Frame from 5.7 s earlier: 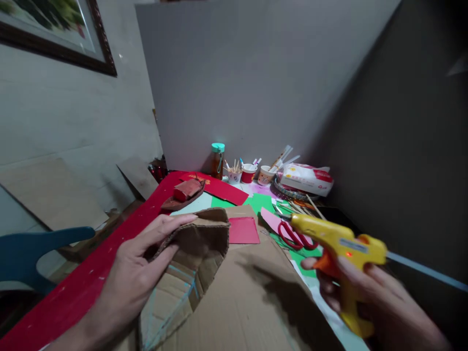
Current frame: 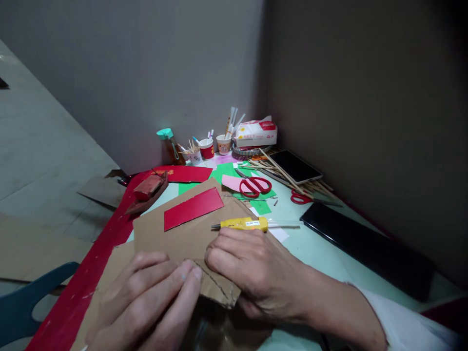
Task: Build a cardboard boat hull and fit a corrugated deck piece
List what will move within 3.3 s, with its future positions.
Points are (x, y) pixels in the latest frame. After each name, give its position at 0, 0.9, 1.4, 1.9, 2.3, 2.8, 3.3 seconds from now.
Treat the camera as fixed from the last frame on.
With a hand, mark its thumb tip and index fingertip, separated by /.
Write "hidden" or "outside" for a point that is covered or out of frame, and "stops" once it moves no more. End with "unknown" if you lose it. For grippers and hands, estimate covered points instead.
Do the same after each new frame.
cardboard boat hull: (214, 292) (217, 304) (216, 306) (217, 318) (202, 315) (197, 327) (201, 311)
right hand: (233, 278)/(218, 283) (220, 277)/(218, 290) (229, 278)/(218, 285) (207, 279)/(217, 283) (208, 273)/(203, 257) (218, 260)/(216, 270) (224, 224)/(229, 235)

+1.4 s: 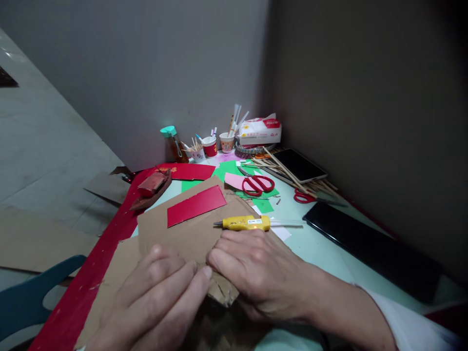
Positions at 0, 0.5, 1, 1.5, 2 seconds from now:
cardboard boat hull: (218, 300) (219, 312) (204, 308) (200, 320) (204, 305)
left hand: (171, 305)/(210, 281) (198, 261)/(214, 266) (199, 256)/(205, 269) (198, 258)/(215, 266) (176, 213)/(166, 219)
right hand: (231, 274)/(220, 281) (210, 275)/(219, 279) (210, 269)/(206, 253) (221, 257)/(218, 265) (226, 221)/(232, 232)

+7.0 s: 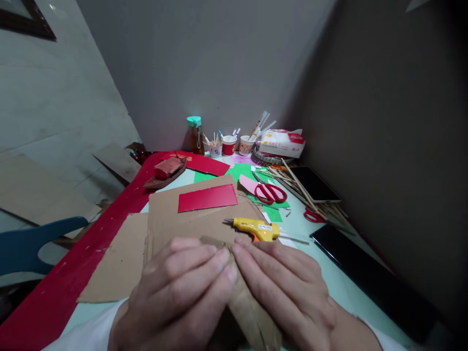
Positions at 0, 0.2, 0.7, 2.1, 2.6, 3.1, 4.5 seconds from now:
cardboard boat hull: (238, 292) (244, 263) (243, 268) (243, 287) (247, 288) (243, 289) (238, 266)
left hand: (211, 282)/(235, 282) (227, 219)/(250, 224) (242, 219)/(250, 225) (239, 231)/(237, 243) (239, 234)/(240, 245) (236, 229)/(235, 241) (229, 212)/(231, 224)
right hand: (259, 287)/(233, 253) (272, 248)/(247, 230) (250, 234)/(250, 247) (241, 232)/(256, 248) (248, 220)/(250, 236) (236, 230)/(242, 226) (243, 223)/(235, 215)

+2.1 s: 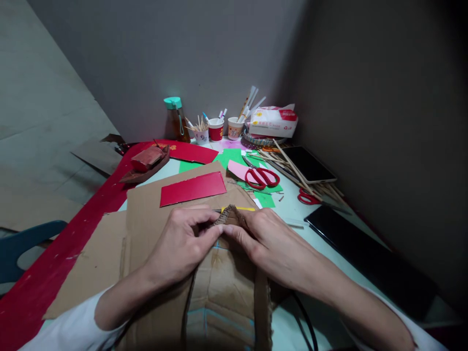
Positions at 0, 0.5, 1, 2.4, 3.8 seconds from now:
cardboard boat hull: (228, 288) (233, 289) (229, 289) (223, 263) (229, 275)
left hand: (223, 223)/(222, 237) (224, 227)/(226, 239) (221, 221)/(220, 235) (212, 203)/(215, 216) unknown
right hand: (226, 224)/(243, 241) (233, 210)/(236, 229) (219, 223)/(228, 218) (227, 214)/(220, 206) (240, 203)/(240, 208)

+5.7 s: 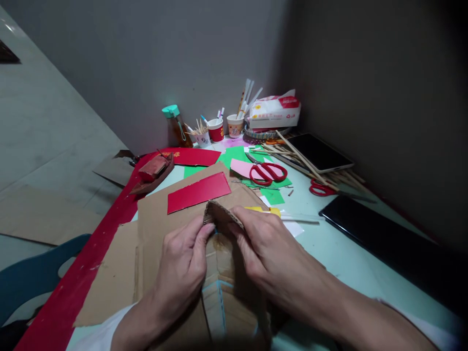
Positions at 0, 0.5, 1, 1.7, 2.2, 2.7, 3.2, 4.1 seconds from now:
cardboard boat hull: (228, 278) (235, 271) (241, 221) (237, 259) (221, 269) (221, 276) (213, 248) (221, 265)
left hand: (210, 223)/(218, 236) (202, 202)/(214, 211) (201, 203)/(198, 201) (196, 197)/(207, 205) (205, 205)/(204, 199) (204, 210)/(206, 200) (157, 191)/(184, 174) (213, 230)/(229, 212)
right hand: (238, 233)/(231, 241) (232, 210)/(220, 210) (262, 173)/(255, 173) (233, 208)/(231, 204) (223, 229)/(217, 217) (229, 241)/(217, 227) (228, 217)/(224, 191) (232, 220)/(218, 203)

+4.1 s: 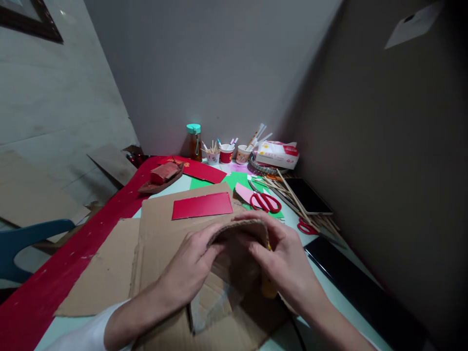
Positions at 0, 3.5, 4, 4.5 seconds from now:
cardboard boat hull: (228, 273) hidden (241, 312) (228, 279)

